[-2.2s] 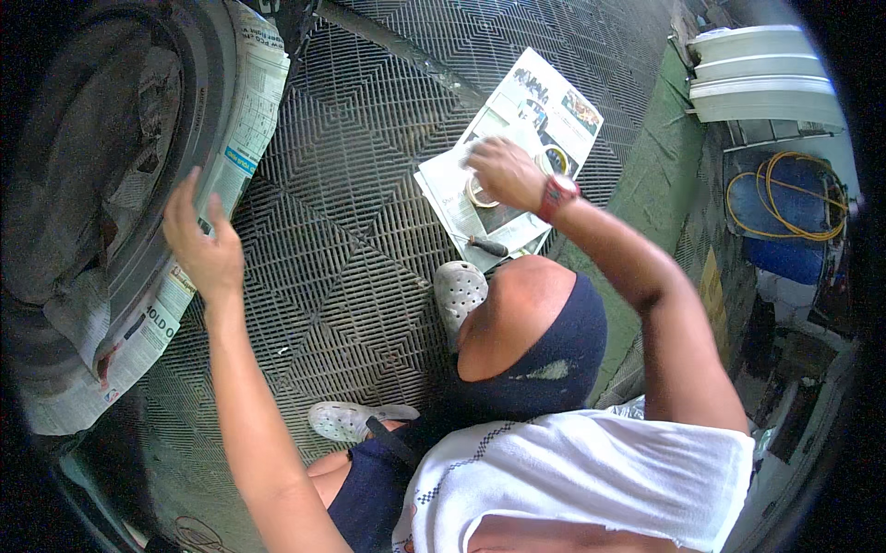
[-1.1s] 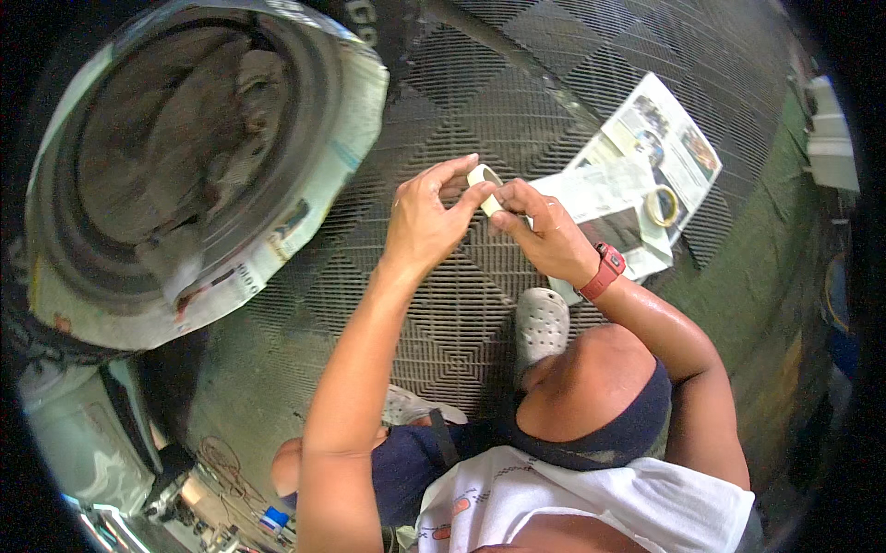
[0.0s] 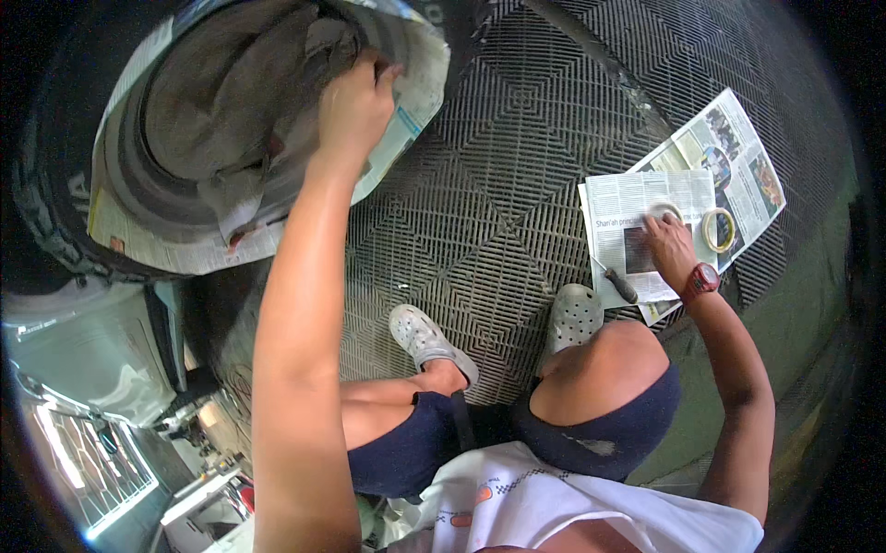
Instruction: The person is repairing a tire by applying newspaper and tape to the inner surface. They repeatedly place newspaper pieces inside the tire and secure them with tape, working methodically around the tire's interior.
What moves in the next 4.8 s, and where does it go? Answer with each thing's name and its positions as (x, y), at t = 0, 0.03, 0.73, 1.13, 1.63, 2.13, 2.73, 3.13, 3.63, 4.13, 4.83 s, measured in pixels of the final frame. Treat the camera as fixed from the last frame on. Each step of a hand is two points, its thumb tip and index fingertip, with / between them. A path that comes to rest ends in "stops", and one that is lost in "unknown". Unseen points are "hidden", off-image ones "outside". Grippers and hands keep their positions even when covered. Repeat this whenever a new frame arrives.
crumpled gray-stained newspaper: (242, 104) (240, 104) (206, 112) (200, 100) (199, 100) (194, 102) (197, 99) (182, 109) (198, 91) (199, 83) (234, 134)
left hand: (390, 68)/(374, 63) (391, 63)/(374, 55) (304, 29)/(303, 16) (291, 16)/(283, 8) (301, 10)/(273, 1) (291, 0)/(268, 2) (291, 2)/(269, 1) (270, 0)/(237, 6) (308, 58)/(317, 31) (289, 86)/(303, 58) (290, 199)/(268, 201)
right hand: (633, 229)/(634, 206) (640, 236)/(643, 219) (332, 60)/(349, 53) (315, 54)/(347, 24) (323, 34)/(326, 30) (316, 36)/(323, 31) (320, 36)/(324, 33) (312, 31)/(314, 33) (338, 41)/(337, 40) (314, 63)/(325, 47) (320, 148)/(336, 112)

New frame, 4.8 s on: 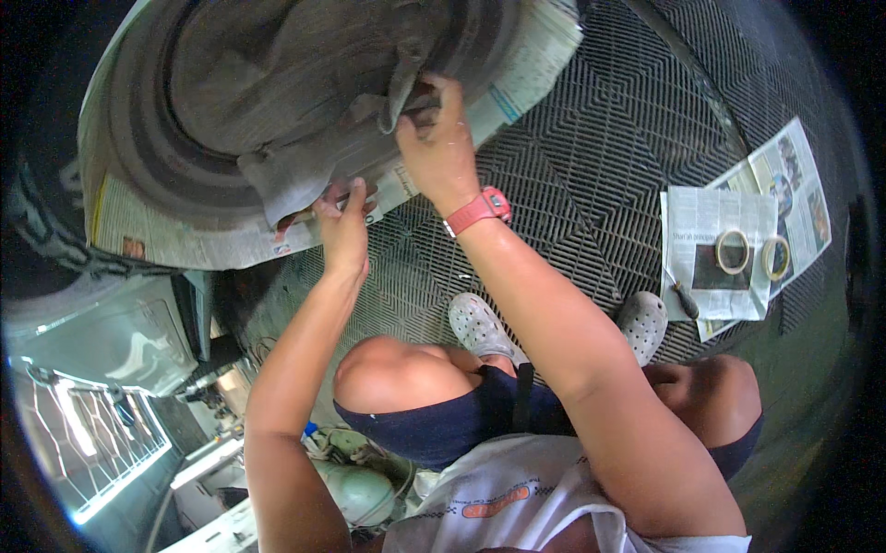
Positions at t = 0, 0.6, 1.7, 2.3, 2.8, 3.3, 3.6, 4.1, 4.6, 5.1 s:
cream masking tape roll: (731, 252) (731, 252) (731, 252) (731, 252) (731, 252) (731, 252) (729, 246) (488, 125) (389, 121) (441, 113)
crumpled gray-stained newspaper: (298, 97) (276, 107) (281, 75) (311, 67) (279, 75) (326, 50) (326, 60) (283, 91) (272, 113) (272, 113)
left hand: (359, 178)/(327, 176) (350, 158)/(321, 138) (337, 112)/(329, 83) (336, 93)/(334, 64) (335, 93)/(329, 66) (328, 90)/(329, 60) (318, 104)/(319, 75) (322, 95)/(323, 72) (365, 117)/(351, 105) (341, 104)/(335, 102)
right hand: (404, 122)/(426, 82) (379, 114)/(397, 69) (353, 100)/(346, 58) (416, 52)/(421, 20) (396, 19)/outside (683, 204)/(675, 175) (728, 278)/(730, 255) (506, 158)/(503, 130) (379, 134)/(386, 113) (413, 158)/(418, 144)

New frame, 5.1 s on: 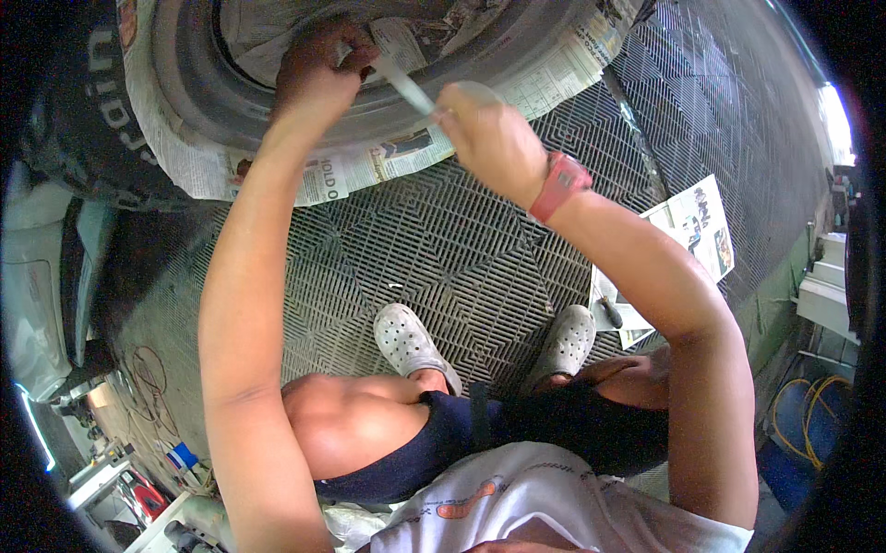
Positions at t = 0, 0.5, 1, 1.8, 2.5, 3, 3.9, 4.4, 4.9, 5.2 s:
cream masking tape roll: (472, 97) (420, 112) (414, 101) hidden hidden hidden (539, 127) (565, 87) (559, 77) (529, 58)
crumpled gray-stained newspaper: (318, 21) (316, 8) (303, 18) outside (277, 13) (294, 10) (322, 4) stops
short masking tape strip: (404, 86) (372, 48) (381, 64) (376, 31) hidden hidden hidden hidden hidden hidden
long masking tape strip: hidden hidden hidden hidden hidden hidden (457, 70) (425, 93) (457, 62) (441, 55)
left hand: (369, 54)/(362, 50) (351, 47)/(363, 25) (336, 51)/(351, 35) (352, 18)/outside (351, 3)/outside (336, 20)/(337, 4) (395, 22)/(382, 21) (441, 78)/(434, 63) (415, 33)/(406, 15) (447, 54)/(448, 35)
right hand: (435, 128)/(437, 119) (372, 48)/(390, 66) (408, 59)/(408, 64) (379, 49)/(392, 46) (378, 26)/(388, 26) (380, 82)/(389, 74) (516, 121)/(507, 107) (511, 102)/(528, 54) (498, 92)/(511, 82) (448, 103)/(459, 66)

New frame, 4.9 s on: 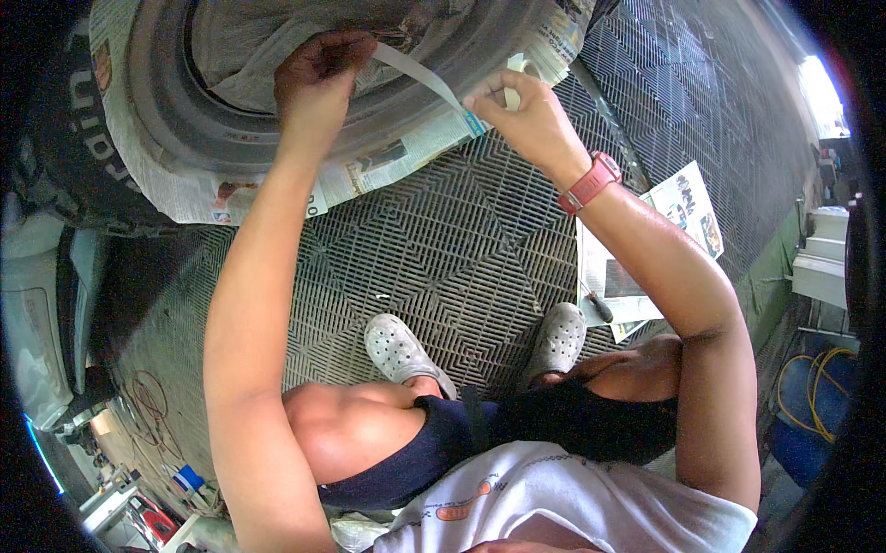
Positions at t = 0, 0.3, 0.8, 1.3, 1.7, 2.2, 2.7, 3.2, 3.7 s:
cream masking tape roll: (515, 77) (482, 63) (509, 46) (530, 30) (519, 16) (509, 14) (499, 9) (442, 90) (494, 85)
long masking tape strip: (419, 73) (403, 69) (408, 37) (389, 23) (383, 13) (382, 10) (385, 9) hidden hidden
left hand: (376, 49)/(367, 32) (407, 67)/(408, 47) (345, 49)/(336, 44) (346, 49)/(336, 47) (346, 42)/(344, 23) (352, 48)/(346, 25) (362, 39)/(345, 29) (433, 56)/(424, 64) (408, 20)/(391, 16)
right hand: (461, 98)/(475, 88) (412, 115)/(423, 76) (461, 44)/(474, 40) (450, 4)/outside outside outside outside (447, 96)/(457, 52) (449, 110)/(460, 88)

